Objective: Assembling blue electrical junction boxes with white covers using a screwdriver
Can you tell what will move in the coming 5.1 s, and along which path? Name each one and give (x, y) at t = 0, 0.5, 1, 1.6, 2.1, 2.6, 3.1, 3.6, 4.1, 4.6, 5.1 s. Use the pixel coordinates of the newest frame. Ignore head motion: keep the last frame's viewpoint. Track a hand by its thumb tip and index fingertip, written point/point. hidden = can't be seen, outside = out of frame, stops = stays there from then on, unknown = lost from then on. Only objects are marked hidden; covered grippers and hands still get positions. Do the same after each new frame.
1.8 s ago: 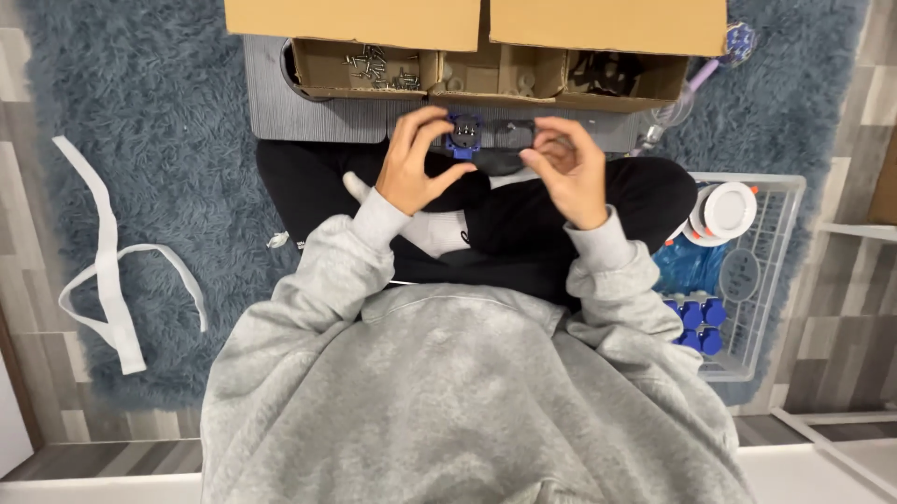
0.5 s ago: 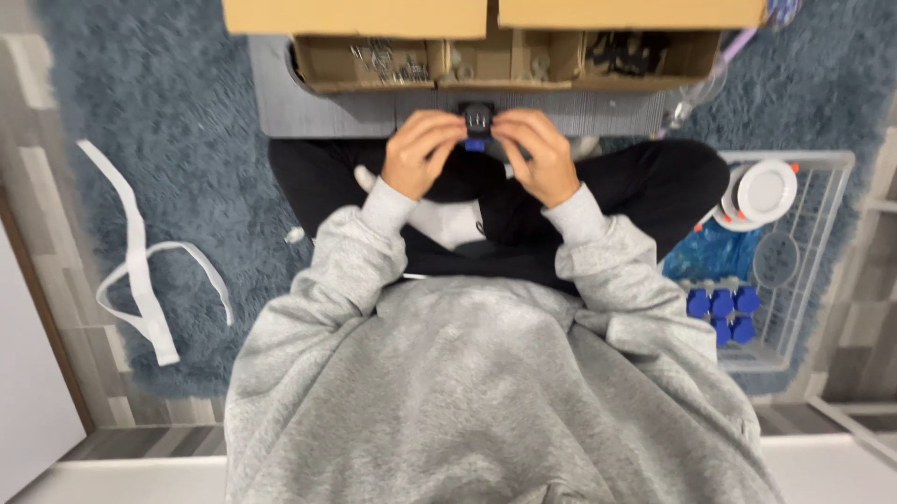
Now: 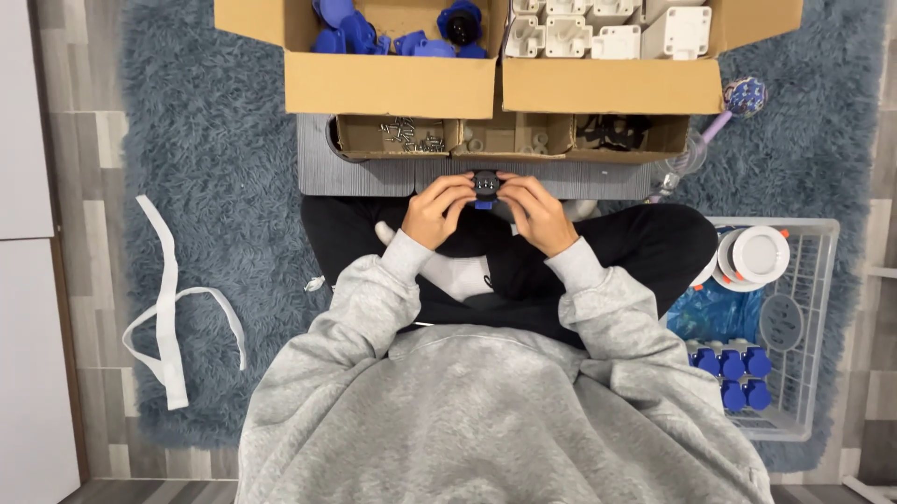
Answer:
blue socket cover with black core: (485, 189) (485, 188) (482, 181) (476, 193) (477, 191) (447, 193) (455, 194) (441, 185) (447, 189) (482, 230) (483, 225)
black rubber gasket: (485, 183) (485, 188) (482, 182) (475, 197) (477, 194) (445, 196) (457, 194) (443, 185) hidden hidden hidden
white junction box housing: (676, 4) (676, 4) hidden hidden hidden hidden (685, 12) (580, 152) (498, 222) (489, 233) (494, 227)
left hand: (470, 193)/(475, 195) (472, 196)/(471, 199) (472, 210)/(463, 187) (480, 218)/(460, 189) (479, 216)/(460, 188) (459, 219)/(439, 175) (460, 225)/(445, 174) (457, 209)/(437, 160) (459, 217)/(430, 157) (487, 249)/(485, 210) (485, 244)/(487, 207)

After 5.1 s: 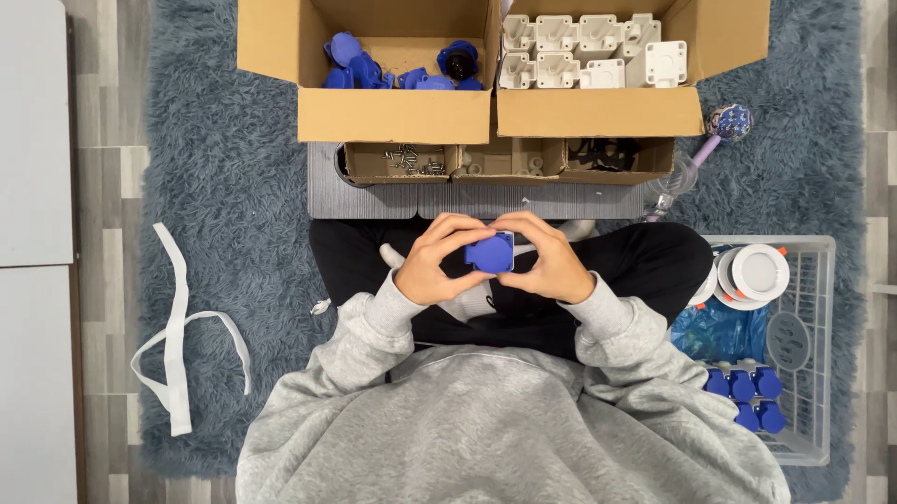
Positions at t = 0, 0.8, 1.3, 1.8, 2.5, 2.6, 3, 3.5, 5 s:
blue socket cover with black core: (489, 252) (481, 250) (471, 251) (467, 250) (462, 254) (460, 253) (436, 246) (422, 237) (426, 242)
white junction box housing: (499, 253) (487, 245) (477, 241) (469, 233) (468, 230) (467, 230) (455, 236) (445, 227) (449, 230)
left hand: (492, 271)/(492, 235) (493, 265)/(485, 211) (488, 255)/(482, 211) (487, 259)/(476, 212) (479, 267)/(469, 213) (476, 263)/(466, 212) (428, 230)/(445, 224) (434, 238)/(433, 200) (428, 237)/(440, 203)
right hand: (495, 273)/(492, 230) (486, 268)/(487, 227) (479, 272)/(477, 226) (480, 267)/(481, 213) (486, 247)/(489, 205) (490, 234)/(492, 196) (480, 170)/(490, 165) (475, 158)/(489, 163) (492, 153)/(498, 126)

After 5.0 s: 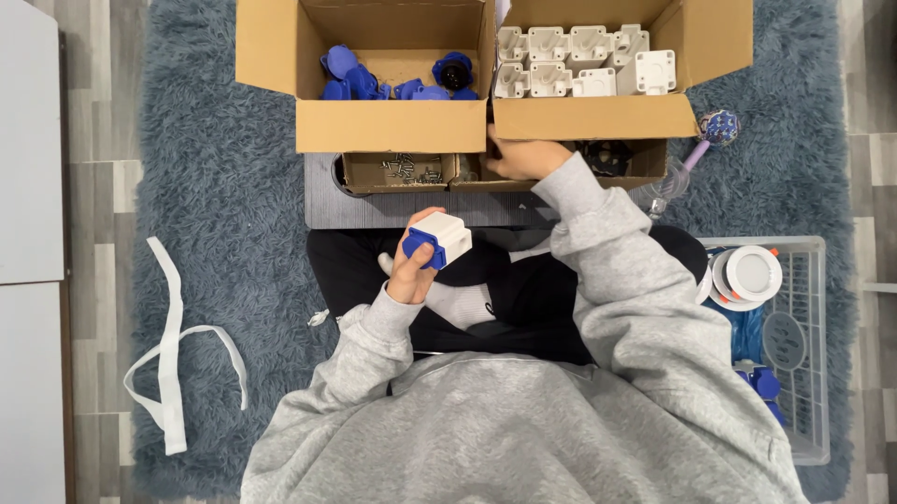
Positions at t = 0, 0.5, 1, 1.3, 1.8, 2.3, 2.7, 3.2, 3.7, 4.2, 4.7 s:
blue socket cover with black core: (423, 249) (422, 247) (424, 246) (423, 246) (427, 246) (432, 251) (438, 255) (454, 267) (464, 285) (497, 314) (502, 300)
white junction box housing: (446, 237) (447, 236) (447, 235) (445, 234) (444, 231) (447, 235) (445, 235) (454, 240) (464, 256) (498, 286) (504, 273)
small gray cable plug: hidden (509, 170) (476, 222) (472, 229) (467, 234) (468, 240) (473, 239) (482, 242) hidden hidden hidden
left hand: (426, 243)/(437, 211) (423, 237)/(438, 211) (423, 235)/(438, 213) (423, 234)/(437, 212) (431, 234)/(429, 214) (444, 240)/(435, 217) (464, 252)/(440, 221) (487, 269)/(443, 224) (496, 295)/(454, 235) (528, 327)/(494, 265) (531, 312)/(504, 248)
right hand: (485, 162)/(491, 137) (510, 182)/(506, 167) (481, 228)/(472, 217) (475, 237)/(467, 224) (473, 242)/(469, 232) (473, 244)/(471, 236) (474, 247)/(475, 244) (481, 248)/(483, 242) (490, 253)/(495, 249) (577, 220)/(526, 255) (560, 205)/(526, 234)

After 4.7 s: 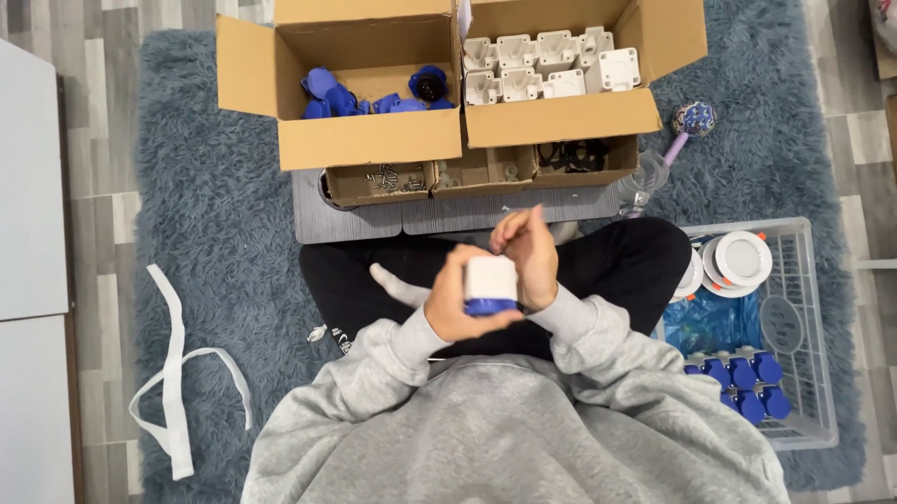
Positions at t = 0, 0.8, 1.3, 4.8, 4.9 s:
blue socket cover with black core: (491, 305) (471, 282) (441, 229) (460, 201) (460, 201)
white junction box housing: (491, 279) (465, 257) (445, 237) (461, 216) (461, 216)
left hand: (520, 316)/(489, 255) (499, 281)/(456, 236) (474, 247)/(444, 208) (425, 283)/(420, 264) (505, 321)/(506, 306)
right hand: (540, 208)/(510, 240) (491, 241)/(483, 246) (501, 317)/(496, 324) (478, 304)/(473, 304) (476, 305)/(471, 304)

